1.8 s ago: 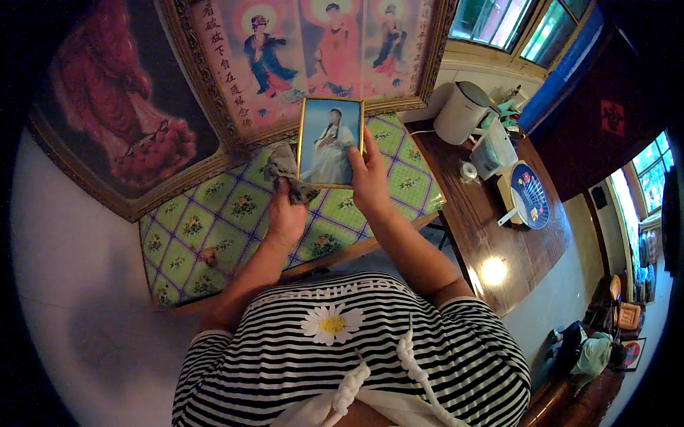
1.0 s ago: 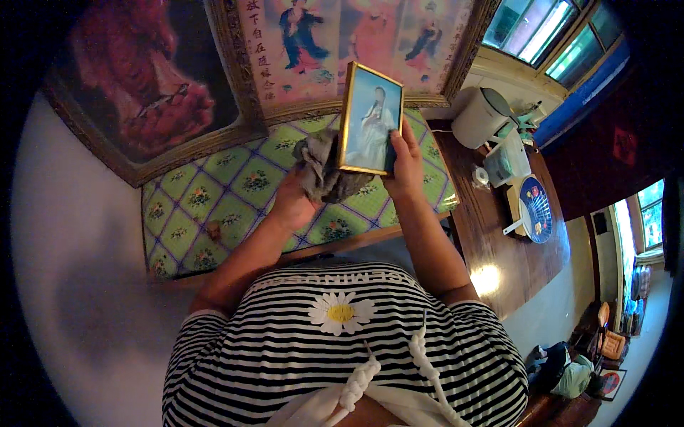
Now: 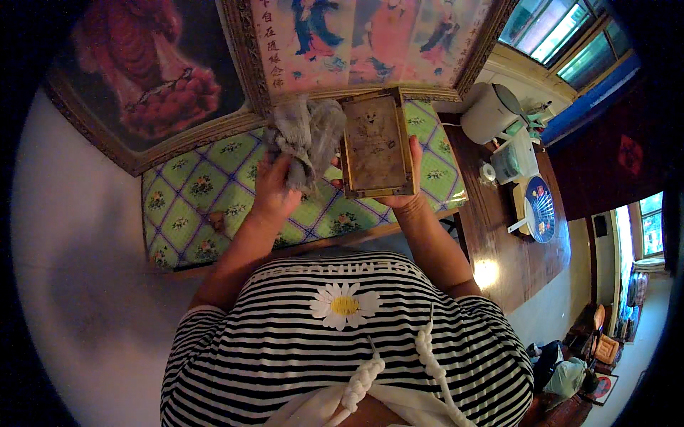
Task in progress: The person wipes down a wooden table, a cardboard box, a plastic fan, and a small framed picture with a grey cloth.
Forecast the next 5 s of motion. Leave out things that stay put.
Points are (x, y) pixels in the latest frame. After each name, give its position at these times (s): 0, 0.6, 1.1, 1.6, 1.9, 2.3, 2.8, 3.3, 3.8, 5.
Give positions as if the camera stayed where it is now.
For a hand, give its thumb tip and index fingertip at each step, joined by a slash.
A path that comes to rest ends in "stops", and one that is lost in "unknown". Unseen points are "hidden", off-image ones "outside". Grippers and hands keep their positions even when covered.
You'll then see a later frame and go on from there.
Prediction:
small gold-framed picture: (376, 144) (391, 127) (445, 154) (533, 239) (526, 249) (525, 235) (528, 245) (534, 239) stops
grey cloth: (305, 139) (370, 170) (283, 139) (314, 137) (353, 135) (374, 145) (423, 166) (370, 168) (320, 184) (297, 136)
left hand: (304, 162)/(305, 138) (348, 205)/(358, 174) (252, 137)/(277, 118) (293, 133)/(308, 120) (336, 131)/(344, 121) (365, 141)/(359, 134) (421, 176)/(413, 162) (373, 169)/(348, 149) (313, 186)/(315, 166) (261, 222)/(252, 203)
right hand: (421, 131)/(362, 122) (424, 129)/(379, 118) (488, 159)/(432, 123) (533, 238)/(536, 237) (516, 246)/(540, 249) (513, 241)/(537, 235) (526, 255)/(542, 250) (505, 202)/(507, 186) (331, 206)/(323, 160) (298, 125)/(300, 111)

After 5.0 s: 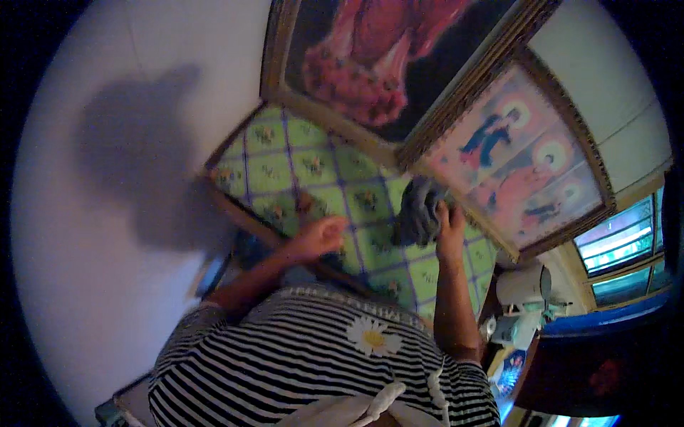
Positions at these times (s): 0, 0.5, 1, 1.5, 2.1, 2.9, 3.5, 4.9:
grey cloth: (420, 211) (384, 192) (326, 137) (286, 100) (372, 149) (438, 220) (433, 204) (439, 211)
left hand: (340, 241)/(343, 221) (310, 226)/(311, 209) (317, 232)/(317, 213) (317, 232)/(320, 217) (311, 227)/(314, 213) (305, 220)/(308, 210) stops
right hand: (430, 207)/(433, 196) (381, 208)/(390, 180) (317, 150)/(325, 137) (292, 110)/(289, 104) (377, 166)/(375, 154) (411, 210)/(416, 198) (410, 189)/(409, 181) (418, 195)/(417, 191)

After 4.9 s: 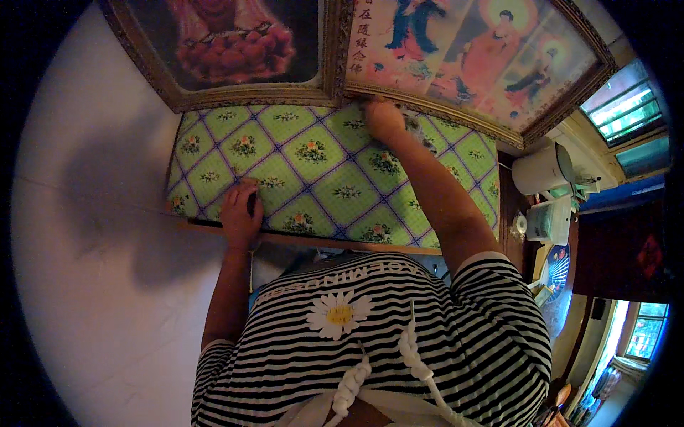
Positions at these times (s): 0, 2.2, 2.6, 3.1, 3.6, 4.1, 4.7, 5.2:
grey cloth: (400, 120) (383, 115) (393, 133) (440, 157) (440, 146) (470, 167) (523, 166) (459, 170)
left hand: (256, 198)/(252, 187) (256, 201)/(252, 189) (255, 198)/(252, 186) (252, 198)/(250, 187) (247, 196)/(246, 185) stops
right hand: (366, 113)/(366, 110) (354, 107)/(349, 102) (366, 109)/(359, 102) (438, 126)/(432, 114) (401, 118)/(401, 113) (472, 134)/(464, 128) (532, 140)/(525, 132) (467, 169)/(467, 148)

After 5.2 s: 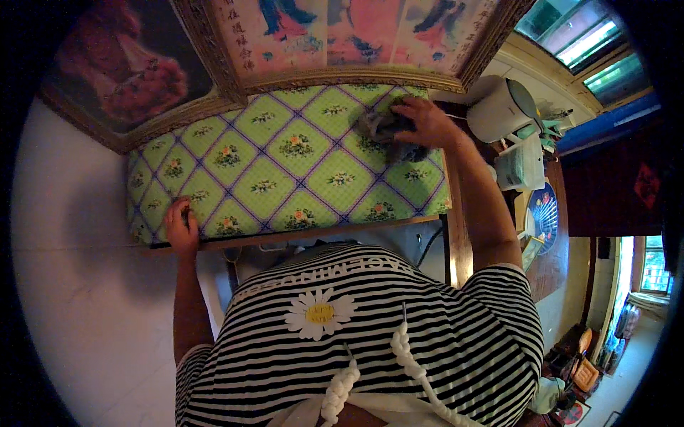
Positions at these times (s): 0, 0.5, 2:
grey cloth: (392, 132) (397, 151) (259, 127)
right hand: (400, 129)/(397, 107) (411, 158)/(408, 136) (242, 132)/(238, 124)

